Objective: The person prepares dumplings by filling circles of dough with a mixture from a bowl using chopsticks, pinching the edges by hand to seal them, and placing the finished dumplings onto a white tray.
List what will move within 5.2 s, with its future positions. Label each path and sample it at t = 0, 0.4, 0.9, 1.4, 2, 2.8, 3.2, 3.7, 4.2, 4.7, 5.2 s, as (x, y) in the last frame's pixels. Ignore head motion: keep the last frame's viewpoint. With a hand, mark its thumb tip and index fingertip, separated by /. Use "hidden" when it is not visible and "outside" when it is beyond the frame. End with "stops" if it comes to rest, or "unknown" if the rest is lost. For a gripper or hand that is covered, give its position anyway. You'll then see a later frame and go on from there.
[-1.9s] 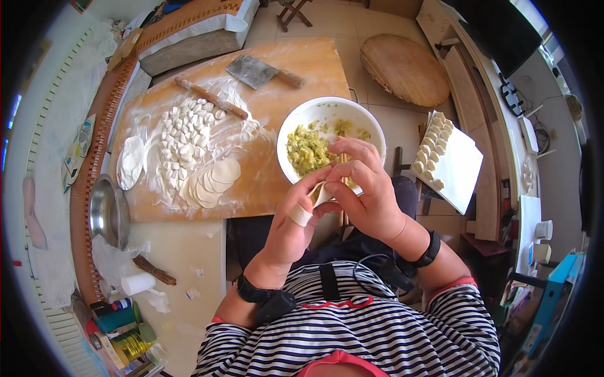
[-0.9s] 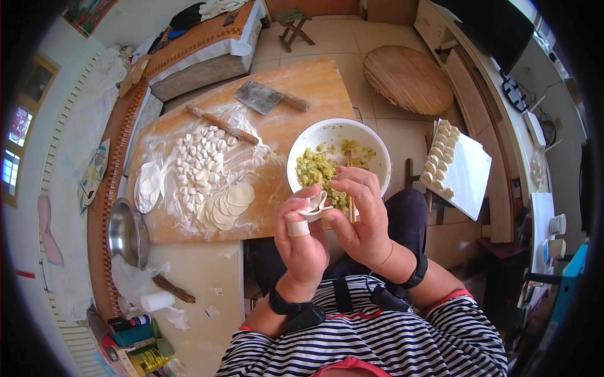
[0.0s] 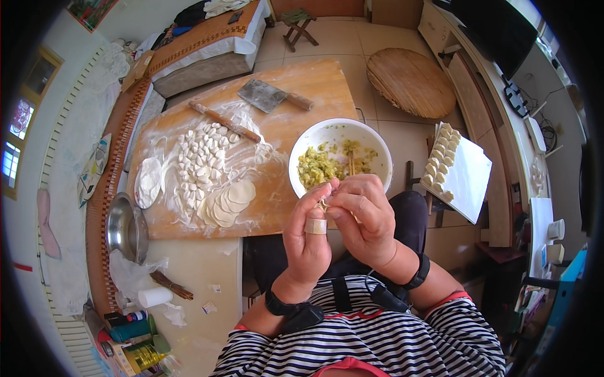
pair of wooden chopsticks: (352, 170) (352, 170) (352, 170) (352, 170) (352, 170) (352, 170) (352, 170) (352, 170) (352, 170) (366, 187) (369, 190)
dumpling (dough wrapper with filling): (323, 204) (325, 203) (327, 202) (287, 194) (365, 167) (435, 144) (450, 188) stops
dumpling (dough wrapper with filling): (242, 191) (242, 191) (242, 191) (242, 191) (242, 191) (242, 191) (242, 191) (242, 191) (243, 191) (240, 189) (271, 214)
left hand: (315, 209)/(328, 192) (322, 213)/(338, 206) (299, 190)/(332, 174) (248, 209)/(278, 178) (259, 206)/(260, 196) (252, 202)/(254, 194) (254, 198)/(254, 194) (255, 202)/(256, 196) (235, 185)/(225, 179) (236, 193)/(236, 186) (254, 204)/(261, 197)
right hand: (326, 215)/(334, 199) (322, 222)/(330, 205) (333, 184)/(333, 203) (289, 189)/(291, 184) (265, 150)/(268, 149) (441, 144)/(438, 145) (454, 186)/(454, 186) (453, 188)/(452, 181) (425, 175)/(426, 158) (371, 204)/(366, 192) (366, 195)/(362, 188)

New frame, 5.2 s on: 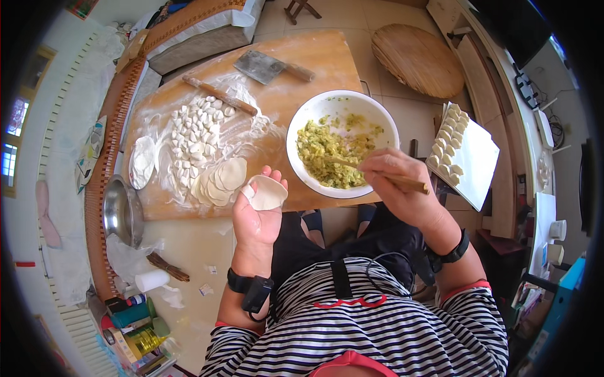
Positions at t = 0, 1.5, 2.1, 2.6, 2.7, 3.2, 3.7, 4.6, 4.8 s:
pair of wooden chopsticks: (377, 173) (370, 208) (377, 204) (353, 234) (359, 230) (353, 234) (356, 235) (355, 142) (355, 142)
dumpling (dough wrapper with filling): (267, 192) (307, 196) (308, 197) (304, 195) (305, 195) (308, 198) (308, 198) (313, 188) (318, 194)
left hand: (250, 182)/(257, 173) (280, 185)/(304, 171) (288, 187)/(305, 174) (281, 187)/(301, 173) (282, 187)/(302, 172) (286, 190)/(305, 176) (285, 188)/(304, 175) (274, 175)/(311, 163) (283, 178)/(324, 167)
right hand: (372, 176)/(367, 167) (374, 225)/(371, 216) (378, 210)/(373, 203) (356, 247)/(350, 243) (364, 247)/(359, 241) (360, 251)/(355, 246) (361, 254)/(357, 249) (339, 204)/(334, 196) (335, 199)/(332, 189)

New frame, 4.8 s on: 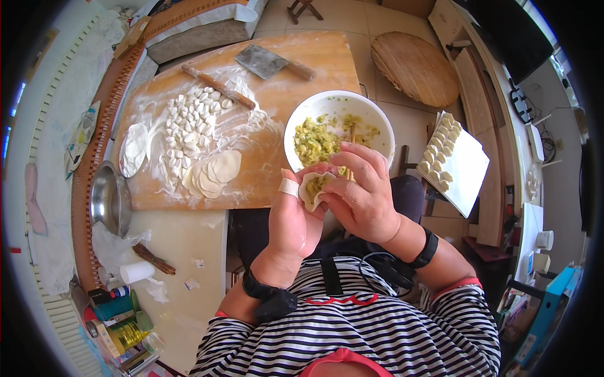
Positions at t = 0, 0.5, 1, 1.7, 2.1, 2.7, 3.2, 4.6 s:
dumpling (dough wrapper with filling): (316, 188) (312, 181) (308, 169) (316, 163) (311, 169) (300, 173) (291, 177) (246, 94)
left hand: (281, 171)/(323, 164) (307, 189)/(317, 156) (272, 174)/(292, 158) (287, 175)/(305, 163) (294, 178)/(310, 159) (309, 183)/(326, 180) (271, 164)/(307, 149) (255, 177)/(260, 172)
right hand: (331, 196)/(330, 185) (324, 178)/(331, 168) (307, 189)/(324, 171) (325, 175)/(329, 165) (321, 177)/(326, 168) (312, 189)/(319, 182) (300, 163)/(312, 176) (270, 95)/(271, 94)

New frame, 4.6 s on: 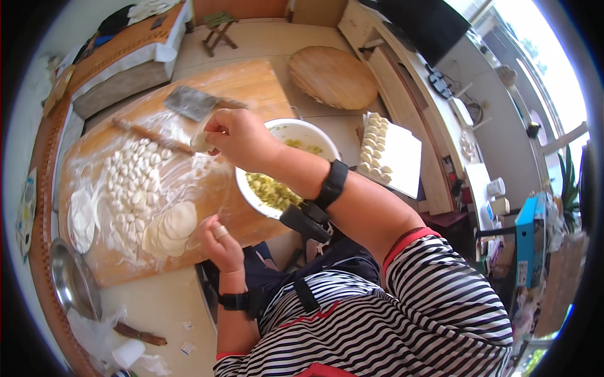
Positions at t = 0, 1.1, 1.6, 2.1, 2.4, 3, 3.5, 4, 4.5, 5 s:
pair of wooden chopsticks: (301, 167) (301, 167) (301, 167) (304, 194) (335, 171) (331, 197) (327, 197) (349, 212) (330, 251) (329, 222)
dumpling (dough wrapper with filling): (201, 141) (388, 187) (392, 186) (398, 185) stops
dumpling (dough wrapper with filling): (183, 218) (183, 218) (181, 218) (183, 216) (186, 213) (223, 217) (255, 242) (269, 229) (268, 226) (262, 221)
left hand: (215, 224)/(217, 217) (210, 220)/(209, 217) (173, 216)/(161, 213) (182, 217)/(172, 219) (183, 218)/(180, 210) (209, 219)/(212, 201) (234, 233)/(244, 224) (250, 224)/(259, 211) (241, 223)/(260, 206) (234, 217)/(255, 199)
right hand: (217, 137)/(216, 136) (393, 185)/(394, 184) (383, 166)/(384, 154) (316, 223)/(304, 211) (336, 177)/(334, 169) (326, 203)/(321, 200) (325, 199)/(318, 194) (343, 216)/(338, 209) (331, 260)/(326, 257) (325, 231)/(321, 225)

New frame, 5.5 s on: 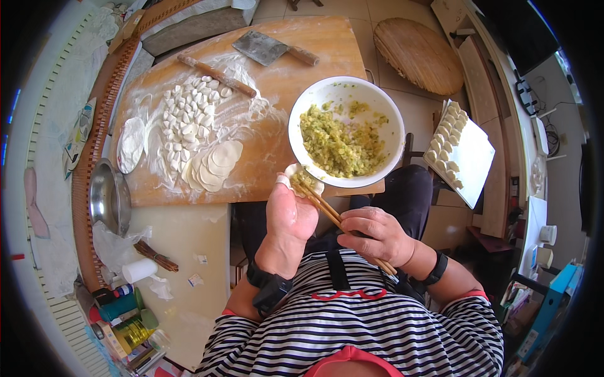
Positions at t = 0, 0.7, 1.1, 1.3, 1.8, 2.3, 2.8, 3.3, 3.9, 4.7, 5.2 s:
pair of wooden chopsticks: (346, 227) (348, 217) (366, 194) (359, 196) (346, 184) (357, 186) stops
dumpling (dough wrapper with filling): (303, 181) (289, 179) (289, 178) (295, 175) (289, 166) (321, 160) (333, 172) (330, 160) (328, 158) (334, 162) (324, 163)
left hand: (279, 173)/(300, 162) (262, 173)/(281, 160) (261, 171)/(281, 157) (267, 162)/(287, 151) (258, 158)/(280, 145) (278, 144)/(316, 135) (297, 152)/(343, 141) (332, 164)/(333, 138) (296, 156)/(322, 142) (322, 165)/(342, 148) (326, 171)/(349, 164)
right hand: (353, 243)/(346, 237) (352, 236)/(350, 227) (367, 201)/(365, 192) (362, 207)/(353, 196) (352, 202)/(341, 189) (360, 185)/(351, 170) (349, 166)/(351, 157) (342, 162)/(351, 150) (345, 167)/(354, 155) (346, 171)/(354, 151) (336, 182)/(340, 170)

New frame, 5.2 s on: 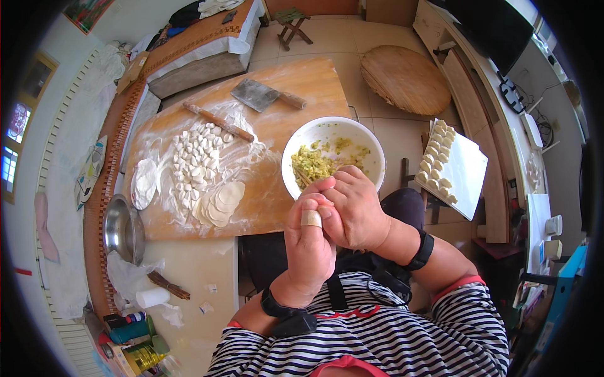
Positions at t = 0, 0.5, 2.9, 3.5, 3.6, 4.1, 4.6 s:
pair of wooden chopsticks: (301, 179) (301, 179) (301, 179) (301, 179) (301, 179) (325, 206) (336, 177)
dumpling (dough wrapper with filling): (305, 197) (289, 202) (466, 184) (450, 189) stops
left hand: (308, 201)/(327, 193) (264, 197)/(302, 171) (258, 198)/(253, 197) (247, 199)/(247, 195) (229, 195)/(227, 191) (238, 190)/(228, 188) (229, 189)/(225, 187)
right hand: (318, 210)/(322, 200) (304, 182)/(306, 184) (457, 191)/(456, 190) (458, 168)/(459, 160) (444, 169)/(446, 157) (348, 240)/(333, 227) (342, 179)/(338, 175)

